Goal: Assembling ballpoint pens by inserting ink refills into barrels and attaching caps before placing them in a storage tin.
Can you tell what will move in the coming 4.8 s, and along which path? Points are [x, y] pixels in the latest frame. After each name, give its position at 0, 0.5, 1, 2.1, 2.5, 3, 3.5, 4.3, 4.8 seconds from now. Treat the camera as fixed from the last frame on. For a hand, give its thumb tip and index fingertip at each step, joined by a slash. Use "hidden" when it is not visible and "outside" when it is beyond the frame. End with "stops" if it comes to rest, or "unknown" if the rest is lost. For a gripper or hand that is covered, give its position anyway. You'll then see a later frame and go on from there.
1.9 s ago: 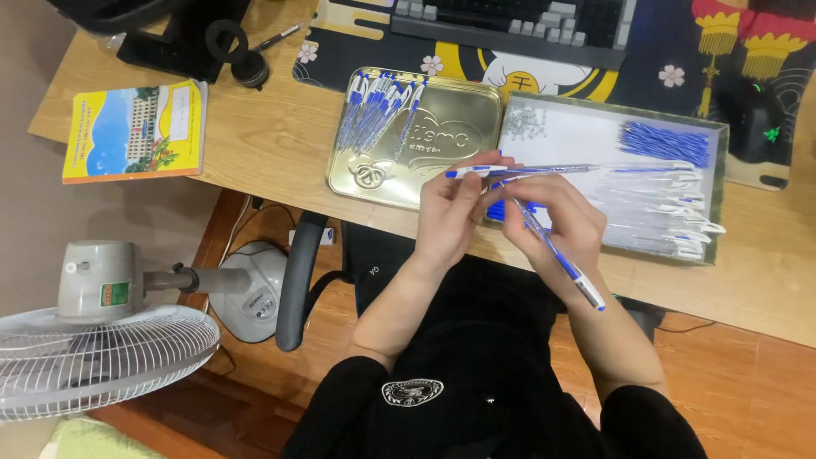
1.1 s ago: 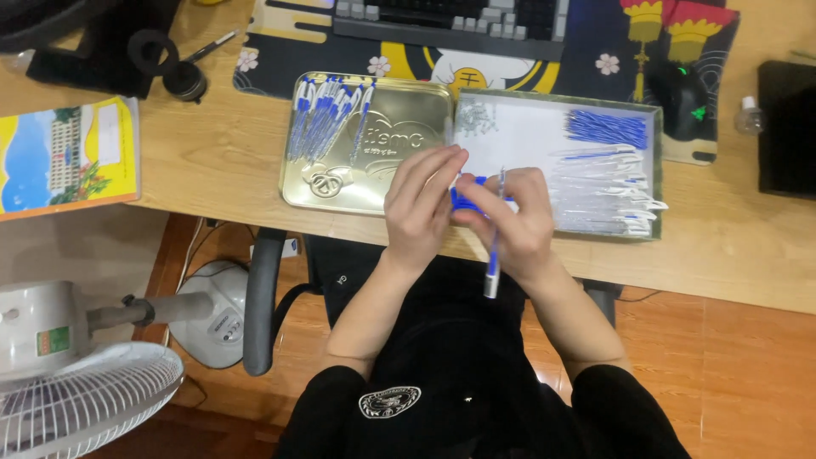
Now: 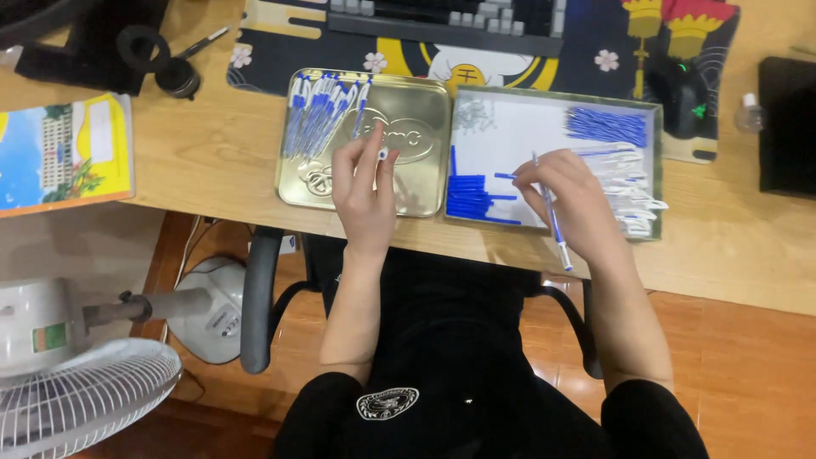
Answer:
blue and white ballpoint pen: [552, 214] [498, 224] [522, 195] [655, 240] [696, 220] [561, 125] [499, 144] [643, 126] [636, 145]
clear pen barrel with white clip: [383, 153] [381, 134] [486, 138] [615, 195] hidden hidden hidden hidden hidden
blue pen plunger: [507, 176] [464, 198] hidden hidden hidden hidden hidden hidden hidden
blue ink refill: hidden hidden hidden [448, 139] [476, 143] [431, 129] [433, 117] [613, 111] hidden
left hand: [390, 151]/[380, 125] [332, 143]/[326, 137] [445, 168]/[453, 162] [424, 163]/[432, 157] [439, 171]/[446, 166] [395, 157]/[402, 153] [400, 149]/[407, 143] [374, 140]/[374, 120] [363, 127]/[354, 119]
right hand: [520, 188]/[517, 187] [470, 206]/[465, 201] [480, 142]/[479, 136] [621, 217]/[633, 210] [650, 178]/[650, 168] [519, 96]/[517, 107] [443, 130]/[433, 117] [623, 107]/[640, 85] [612, 122]/[611, 110]

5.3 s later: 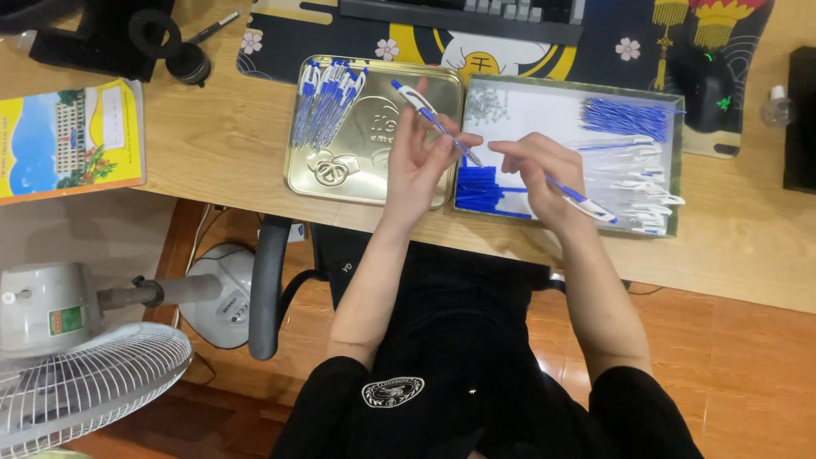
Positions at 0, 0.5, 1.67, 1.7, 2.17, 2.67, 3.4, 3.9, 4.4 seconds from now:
blue and white ballpoint pen: [567, 193] [532, 210] [596, 240] [615, 248] [530, 224] [526, 208] [615, 206] [669, 205] [615, 186]
clear pen barrel with white clip: [436, 122] [470, 158] [504, 181] [502, 181] [420, 143] [456, 141] [559, 164] [622, 179] hidden
blue pen plunger: hidden hidden [554, 190] [571, 198] [492, 185] hidden hidden hidden hidden
blue ink refill: hidden hidden hidden hidden hidden hidden [520, 158] [503, 147] [523, 161]
left hand: [449, 136]/[424, 85] [477, 166]/[446, 131] [497, 174]/[519, 164] [497, 173]/[521, 164] [430, 145]/[434, 124] [422, 144]/[402, 127] [488, 166]/[492, 156] [469, 156]/[468, 147] [483, 168]/[480, 162]
right hand: [524, 156]/[493, 148] [479, 169]/[479, 161] [561, 203]/[554, 195] [580, 214]/[567, 204] [498, 191]/[500, 190] [485, 173]/[484, 168] unknown

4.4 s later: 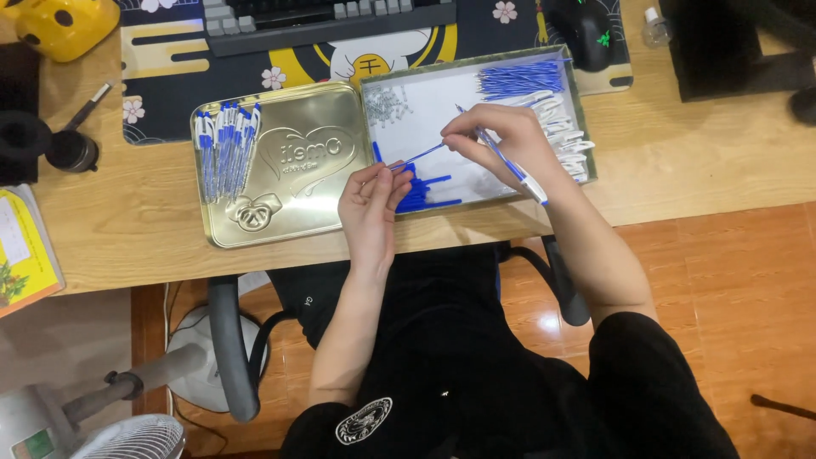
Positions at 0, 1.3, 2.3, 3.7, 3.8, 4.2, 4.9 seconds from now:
blue and white ballpoint pen: [504, 157] [503, 120] [533, 94] [501, 185] [493, 190] [463, 212] [443, 213]
clear pen barrel with white clip: hidden hidden hidden [330, 168] [372, 158] [411, 158] [396, 158]
blue ink refill: [418, 156] [438, 85] [496, 71] hidden hidden hidden hidden
left hand: [386, 172]/[384, 167] [414, 197]/[404, 187] [427, 244]/[443, 220] [328, 154]/[320, 130] [352, 157]/[346, 143] [390, 162]/[389, 145] [379, 169]/[379, 153]
right hand: [445, 139]/[443, 137] [431, 91]/[429, 85] [519, 70]/[516, 58] [443, 162]/[425, 162] [441, 162]/[421, 165] [407, 183]/[404, 175] [389, 177]/[383, 172]

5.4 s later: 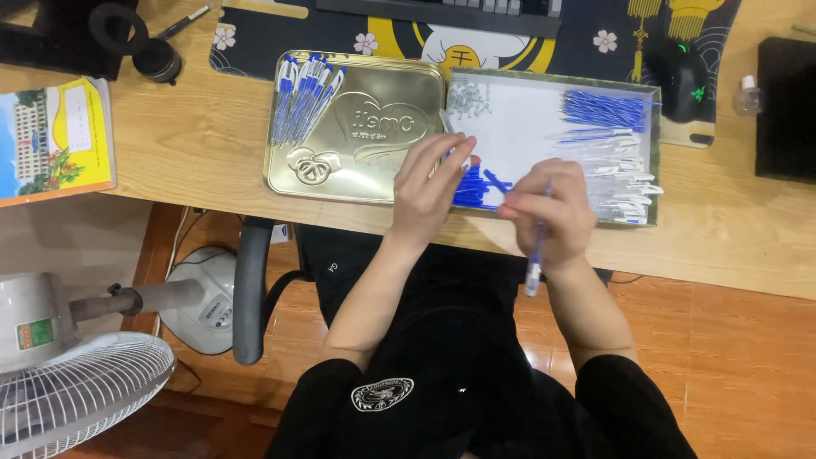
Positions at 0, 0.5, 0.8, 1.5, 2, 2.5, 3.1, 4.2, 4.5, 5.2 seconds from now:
blue and white ballpoint pen: [539, 238] [519, 221] [536, 187] [749, 125] [653, 175] [637, 191] [522, 97] [628, 129] [613, 142] [521, 205]
clear pen barrel with white clip: [449, 138] [410, 107] [484, 115] [682, 57] [616, 158] hidden hidden hidden hidden hidden
clear pen barrel with white clip: hidden hidden hidden hidden hidden hidden hidden hidden [365, 115] [468, 176]
blue pen plunger: [497, 182] [477, 193] hidden hidden hidden hidden hidden hidden hidden hidden
blue ink refill: hidden hidden hidden [511, 129] [488, 108] [546, 153] [430, 109] [608, 99] hidden hidden
left hand: [470, 156]/[473, 139] [410, 129]/[401, 114] [451, 145]/[450, 126] [488, 165]/[497, 155] [483, 155]/[491, 161] [507, 177]/[516, 161] [422, 153]/[425, 140] [367, 124]/[353, 110] [358, 133]/[356, 104] [465, 179]/[480, 165]
right hand: [494, 204]/[499, 198] [487, 202]/[477, 195] [492, 149]/[479, 143] [694, 39]/[695, 39] [630, 159]/[633, 151] [592, 145]/[580, 125] [498, 69]/[499, 75] [609, 110]/[614, 91] [590, 113]/[593, 101] [480, 179]/[474, 174]

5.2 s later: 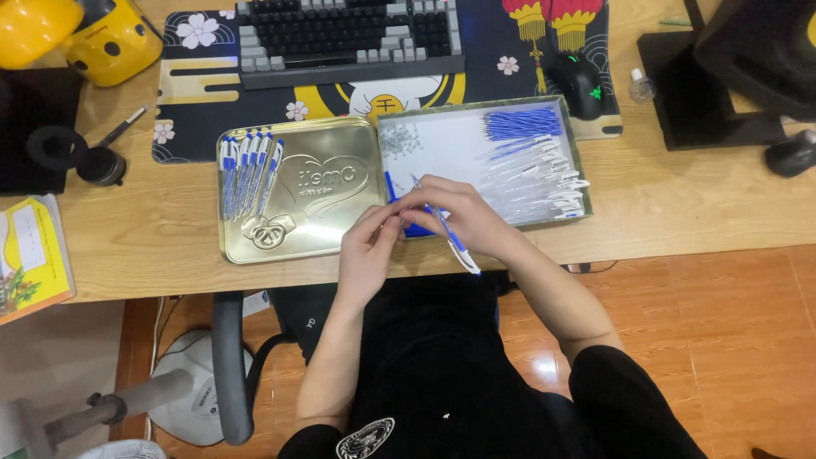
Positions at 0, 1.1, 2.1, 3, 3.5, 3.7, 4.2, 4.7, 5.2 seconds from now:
blue and white ballpoint pen: [446, 229] [438, 249] [451, 245] [445, 239] [460, 206] [467, 202] [566, 141] [577, 187] [519, 172]
clear pen barrel with white clip: [398, 213] [388, 206] [399, 214] [337, 197] [421, 173] [431, 158] [511, 86] [534, 166] hidden
blue ink refill: hidden hidden hidden hidden hidden [413, 190] [421, 177] [414, 170] [439, 177]
left hand: [395, 217]/[407, 201] [365, 217]/[360, 204] [397, 210]/[401, 197] [334, 200]/[329, 191] [393, 199]/[385, 196] [418, 204]/[413, 202] stops
right hand: [404, 214]/[398, 211] [391, 216]/[391, 215] [408, 224]/[414, 217] [419, 231]/[414, 227] [420, 176]/[412, 170] [419, 167]/[416, 164] [495, 86]/[505, 91] [545, 173]/[549, 153] [464, 140]/[463, 145]

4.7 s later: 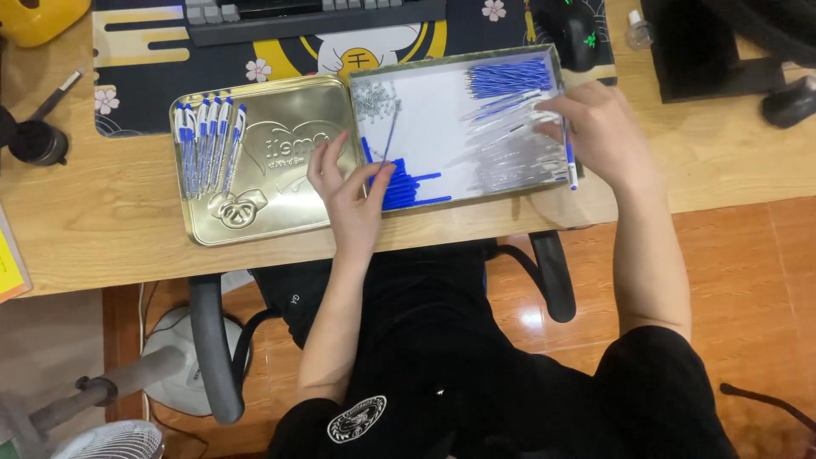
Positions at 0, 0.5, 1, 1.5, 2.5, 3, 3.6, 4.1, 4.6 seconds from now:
blue and white ballpoint pen: [569, 147] [507, 134] [419, 116] [505, 97] [422, 209] [398, 226] [402, 209] [510, 212] [412, 204]
clear pen barrel with white clip: [235, 147] [235, 147] [235, 147] [234, 128] [328, 165] [347, 171] [361, 179] [341, 165] [303, 159]
blue pen plunger: hidden hidden hidden hidden hidden hidden [361, 187] [466, 171] [363, 185]
blue ink refill: [390, 134] [419, 142] [345, 123] [481, 68] hidden hidden hidden hidden hidden
left hand: [391, 167]/[389, 170] [396, 172]/[384, 171] [353, 159]/[351, 164] [273, 146]/[254, 139] [300, 161]/[303, 139] [328, 178]/[320, 163] [360, 175]/[358, 167] [336, 166]/[343, 157] [277, 175]/[247, 160]
right hand: [535, 132]/[539, 109] [445, 98]/[443, 104] [360, 103]/[355, 108] [499, 70]/[484, 64] [375, 185]/[366, 161] [347, 189]/[345, 182] [356, 184]/[354, 176] [486, 178]/[488, 156] [364, 194]/[360, 185]

